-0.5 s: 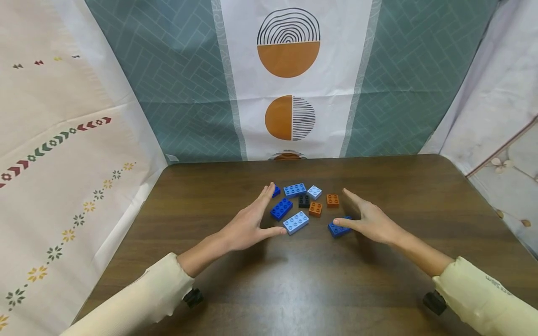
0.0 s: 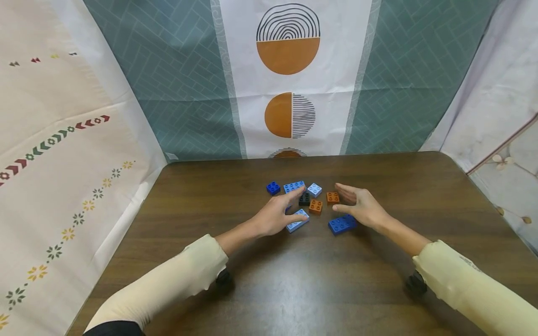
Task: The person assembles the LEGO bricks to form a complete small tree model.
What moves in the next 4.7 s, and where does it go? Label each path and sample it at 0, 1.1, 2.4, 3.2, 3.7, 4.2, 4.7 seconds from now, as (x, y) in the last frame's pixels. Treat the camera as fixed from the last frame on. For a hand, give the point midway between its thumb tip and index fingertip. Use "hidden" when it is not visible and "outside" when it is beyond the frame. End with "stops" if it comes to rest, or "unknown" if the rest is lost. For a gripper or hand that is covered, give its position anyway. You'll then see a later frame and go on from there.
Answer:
small orange brick: (315, 206) (316, 207) (292, 207) (298, 234) (299, 238) stops
small orange brick: (333, 198) (333, 199) (312, 217) (303, 242) (301, 247) hidden hidden
left hand: (304, 202) (315, 202) (290, 207) (296, 234) (298, 239) stops
right hand: (333, 196) (332, 197) (310, 218) (301, 238) (299, 241) (297, 241) (299, 236)

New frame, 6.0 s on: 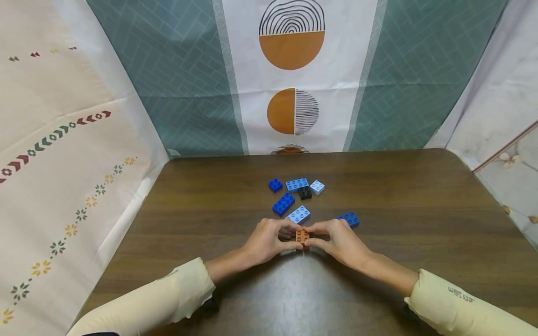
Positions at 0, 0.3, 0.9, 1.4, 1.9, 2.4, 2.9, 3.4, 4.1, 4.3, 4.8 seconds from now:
small black brick: (304, 192) (304, 192) (304, 192) (304, 192) (304, 192) (305, 193) (305, 196) (306, 197) (306, 203) (305, 216) (301, 229)
left hand: (302, 239) (301, 239) (301, 239) (296, 210) (301, 192) (302, 191) (303, 193) (304, 194) (305, 202) (302, 214) (298, 230)

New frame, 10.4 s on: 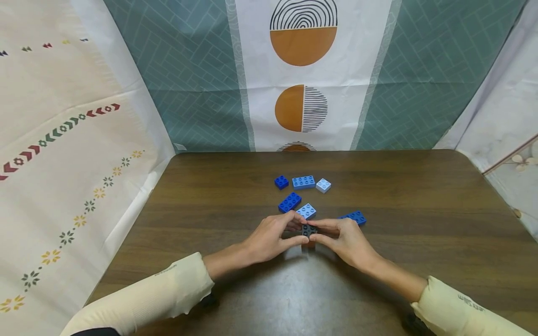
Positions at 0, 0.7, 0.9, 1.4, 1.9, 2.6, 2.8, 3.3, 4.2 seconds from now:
long royal blue brick: hidden (291, 201) (291, 201) (290, 202) (288, 201) (291, 217) (293, 224) stops
left hand: (304, 231) (286, 198) (287, 198) (291, 200) (289, 200) (290, 217) (291, 225) (293, 229) (294, 228)

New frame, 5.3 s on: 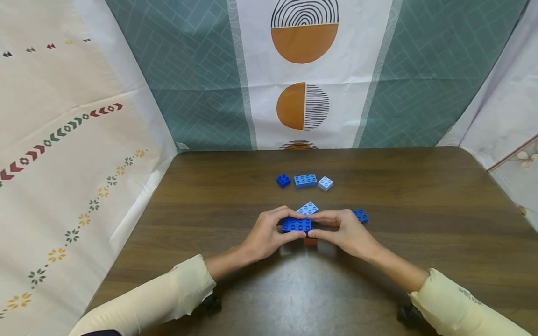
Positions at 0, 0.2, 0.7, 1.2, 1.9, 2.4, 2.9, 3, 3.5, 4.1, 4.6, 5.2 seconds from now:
long pale blue brick: (307, 209) (307, 209) (307, 209) (307, 211) (308, 210) (326, 210) (332, 220) (332, 222) (327, 226) stops
right hand: (304, 225) (308, 218) (305, 207) (301, 209) (303, 207) (317, 210) (323, 219) (322, 222) (316, 227) (310, 226) stops

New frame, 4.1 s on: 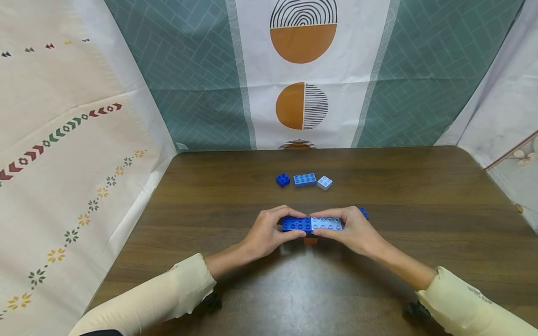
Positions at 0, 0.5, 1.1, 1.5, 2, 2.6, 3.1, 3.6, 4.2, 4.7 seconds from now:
long dark blue brick: (363, 214) (363, 214) (363, 214) (363, 214) (363, 214) (363, 214) (363, 214) (363, 214) (355, 216) (353, 205)
right hand: (310, 225) (310, 226) (310, 226) (310, 226) (309, 226) (313, 220) (344, 198) (348, 211) (350, 217) (348, 205)

